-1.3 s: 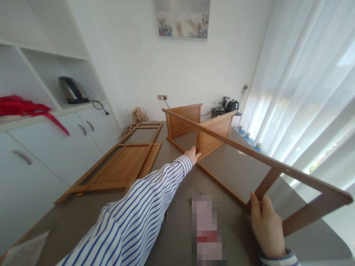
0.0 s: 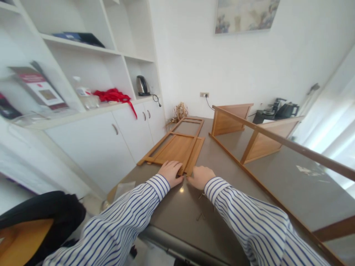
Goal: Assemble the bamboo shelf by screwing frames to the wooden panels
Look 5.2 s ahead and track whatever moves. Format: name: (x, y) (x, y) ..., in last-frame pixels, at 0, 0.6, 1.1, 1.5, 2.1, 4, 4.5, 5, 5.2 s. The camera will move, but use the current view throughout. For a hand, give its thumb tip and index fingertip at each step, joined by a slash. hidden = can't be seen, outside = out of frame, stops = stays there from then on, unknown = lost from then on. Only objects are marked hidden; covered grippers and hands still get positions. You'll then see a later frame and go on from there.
bamboo ladder-like side frame: (180, 135) (180, 135) (173, 137) (173, 137) (177, 139) (181, 136) stops
bamboo shelf panel: (179, 152) (183, 152) (201, 154) (212, 161) (225, 171) hidden outside outside outside
left hand: (182, 177)/(183, 166) (180, 171)/(183, 156) (178, 168)/(181, 154) (180, 174)/(184, 169) (186, 184)/(189, 180) (336, 128)/(316, 125) (332, 183)/(320, 185) (354, 247)/(337, 219) outside/(345, 222)
right hand: (187, 178)/(194, 176) (195, 174)/(200, 170) (225, 167)/(226, 171) (246, 168)/(242, 169) (273, 186)/(271, 188) unknown

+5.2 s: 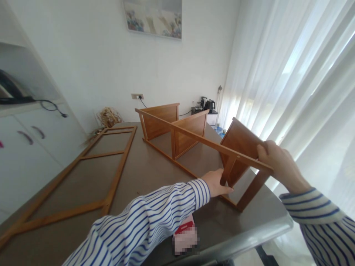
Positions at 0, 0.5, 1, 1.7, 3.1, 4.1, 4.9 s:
bamboo shelf panel: (239, 147) (234, 147) (228, 143) (233, 151) hidden (232, 154) (238, 149)
left hand: (234, 192)/(228, 179) (229, 191)/(226, 176) (230, 194)/(227, 174) (188, 174)/(194, 170) (188, 169)/(190, 169) (218, 175)/(218, 164) (229, 178)/(233, 170)
right hand: (259, 148)/(260, 154) (249, 163)/(245, 155) (236, 158)/(233, 146) (236, 159)/(239, 149) unknown

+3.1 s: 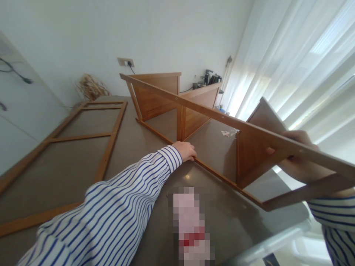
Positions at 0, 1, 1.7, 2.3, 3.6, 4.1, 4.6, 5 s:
bamboo frame with two attached panels: (181, 123) (183, 125) (183, 125) (183, 125) (183, 125) (183, 113) (170, 113) (166, 116)
bamboo shelf panel: hidden (261, 148) (269, 141) (273, 143) (272, 142) (276, 142) (271, 146) (257, 145)
left hand: (194, 159)/(195, 159) (235, 172)/(232, 156) (248, 175)/(253, 165) (249, 179)/(254, 167) (240, 176)/(248, 169) (251, 142)/(231, 127) (237, 132)/(213, 127) (233, 130)/(210, 126)

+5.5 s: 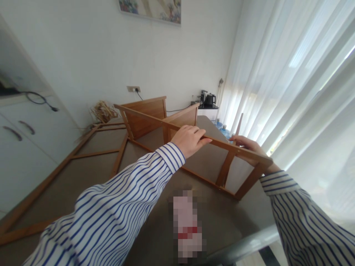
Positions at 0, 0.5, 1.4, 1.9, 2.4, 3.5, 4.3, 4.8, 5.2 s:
bamboo shelf panel: (232, 151) (237, 151) (238, 152) (238, 151) (238, 151) (239, 155) (242, 152) (241, 152) (239, 153)
small metal screw: hidden hidden hidden hidden hidden (211, 175) (238, 152) (240, 154) (236, 147)
left hand: (211, 141)/(204, 136) (227, 141)/(227, 140) (172, 201)/(175, 202) (169, 204)/(169, 202) (167, 203)/(166, 204) (218, 177)/(221, 179) (238, 156)/(239, 154) (242, 159)/(241, 156) (236, 156)/(237, 151)
right hand: (233, 153)/(230, 141) (234, 154)/(232, 142) (242, 157)/(238, 143) (243, 157)/(239, 143) (242, 158)/(238, 143) (243, 157)/(237, 143) (243, 155)/(237, 144) stops

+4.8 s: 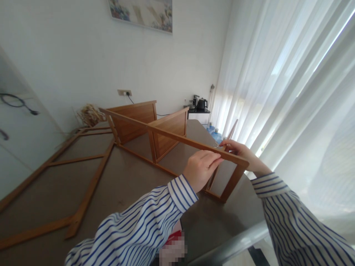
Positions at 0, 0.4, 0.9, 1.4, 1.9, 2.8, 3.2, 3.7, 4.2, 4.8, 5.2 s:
small metal screw: (221, 156) (218, 149) (218, 148) (217, 145) (218, 143) hidden hidden hidden hidden hidden hidden
left hand: (222, 161)/(223, 159) (217, 158)/(219, 153) (215, 157)/(218, 157) (215, 156)/(218, 157) (217, 155)/(217, 156) (219, 155)/(220, 153) (219, 154)/(220, 154) (219, 153)/(220, 153) (218, 154)/(222, 150) (222, 157)/(228, 149) (222, 155)/(227, 149)

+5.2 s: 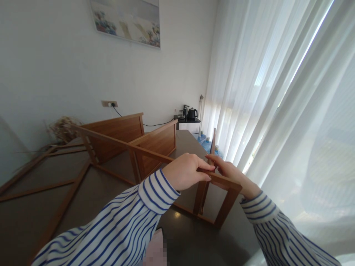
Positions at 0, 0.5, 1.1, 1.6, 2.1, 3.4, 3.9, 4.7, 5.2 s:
bamboo frame with two attached panels: (135, 166) (135, 166) (135, 166) (135, 166) (134, 165) (127, 172) (125, 173) (123, 175) (122, 176)
bamboo shelf panel: (209, 170) (208, 170) (208, 170) (206, 162) (205, 169) (206, 174) (205, 167) stops
left hand: (212, 178)/(217, 169) (212, 177)/(218, 168) (211, 178)/(219, 168) (211, 179)/(217, 174) (211, 180)/(214, 180) (215, 175)/(216, 172) (214, 175)/(217, 172) (213, 175)/(209, 164) (210, 173)/(211, 168)
right hand: (209, 181)/(206, 159) (207, 180)/(207, 158) (205, 180)/(206, 159) (205, 180)/(205, 160) (234, 182)/(228, 167) (226, 185)/(222, 180) (224, 151)/(217, 149) (214, 163)/(210, 168) (210, 178)/(207, 173)

